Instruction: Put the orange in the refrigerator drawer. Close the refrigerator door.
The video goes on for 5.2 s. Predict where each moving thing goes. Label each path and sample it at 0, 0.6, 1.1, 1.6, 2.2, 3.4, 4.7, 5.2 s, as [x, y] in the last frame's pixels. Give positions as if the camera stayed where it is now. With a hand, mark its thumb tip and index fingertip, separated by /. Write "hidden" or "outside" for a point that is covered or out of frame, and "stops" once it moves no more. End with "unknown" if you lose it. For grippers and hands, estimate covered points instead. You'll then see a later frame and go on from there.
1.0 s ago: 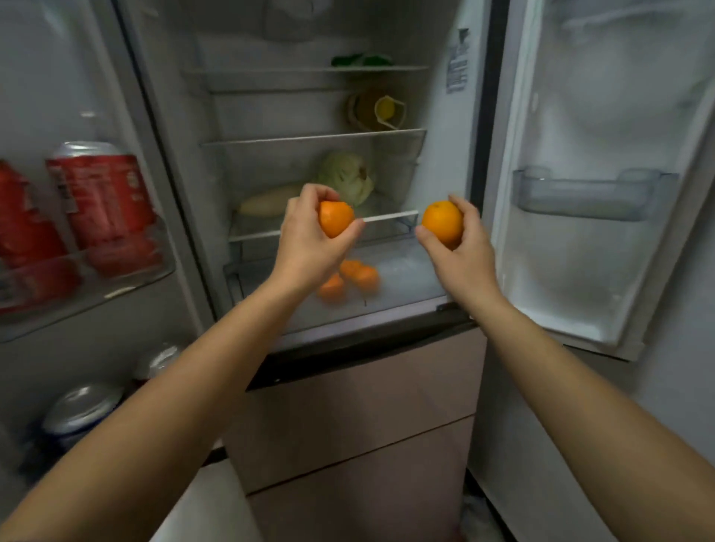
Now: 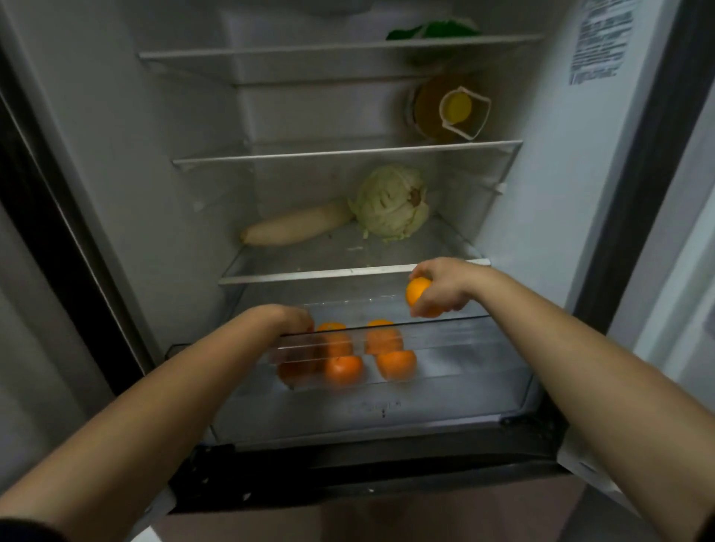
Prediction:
orange: [422, 295] [405, 342] [405, 342] [405, 342] hidden hidden hidden hidden
clear plastic refrigerator drawer: [369, 378] [369, 378] [369, 379] [362, 330] [358, 309] [318, 330] stops
pink refrigerator door with paper sheet and sticker: [665, 335] [665, 335] [665, 335] [665, 335] [665, 335] [665, 335] outside [580, 199]
left hand: [299, 345]/[296, 350] [320, 301]/[315, 294] [336, 368]/[303, 330] [302, 323]/[305, 285] [312, 302]/[311, 267] outside/[667, 302] [569, 536]/[507, 394] [407, 354]/[374, 303]
right hand: [411, 313]/[408, 282] [404, 325]/[402, 296] [406, 356]/[430, 306] [388, 322]/[406, 279] [383, 308]/[398, 268] outside outside [461, 494]/[455, 399]

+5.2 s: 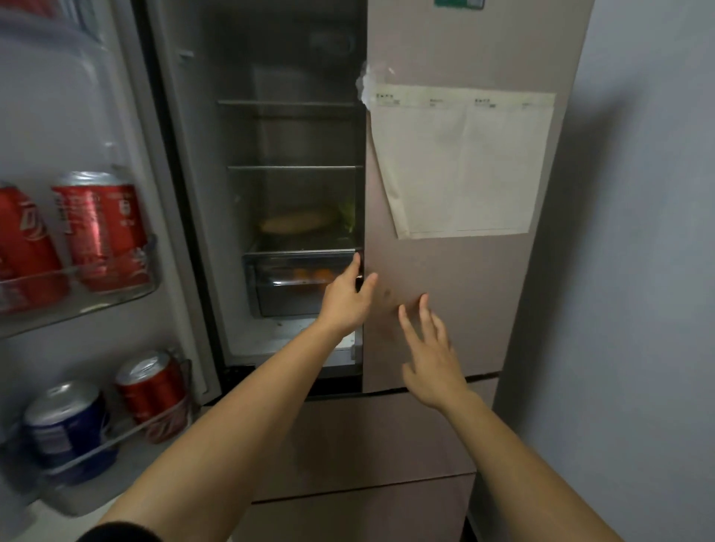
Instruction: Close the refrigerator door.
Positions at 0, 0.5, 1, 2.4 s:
pink refrigerator door with soda can racks: [89, 246] [89, 246] [89, 246] [246, 214]
left hand: [377, 272]/[359, 251] [359, 271]/[356, 255] [48, 179]/outside [284, 239]/[246, 198]
right hand: [408, 361]/[403, 303] [409, 354]/[401, 308] [213, 284]/[229, 226] [330, 337]/[340, 299]

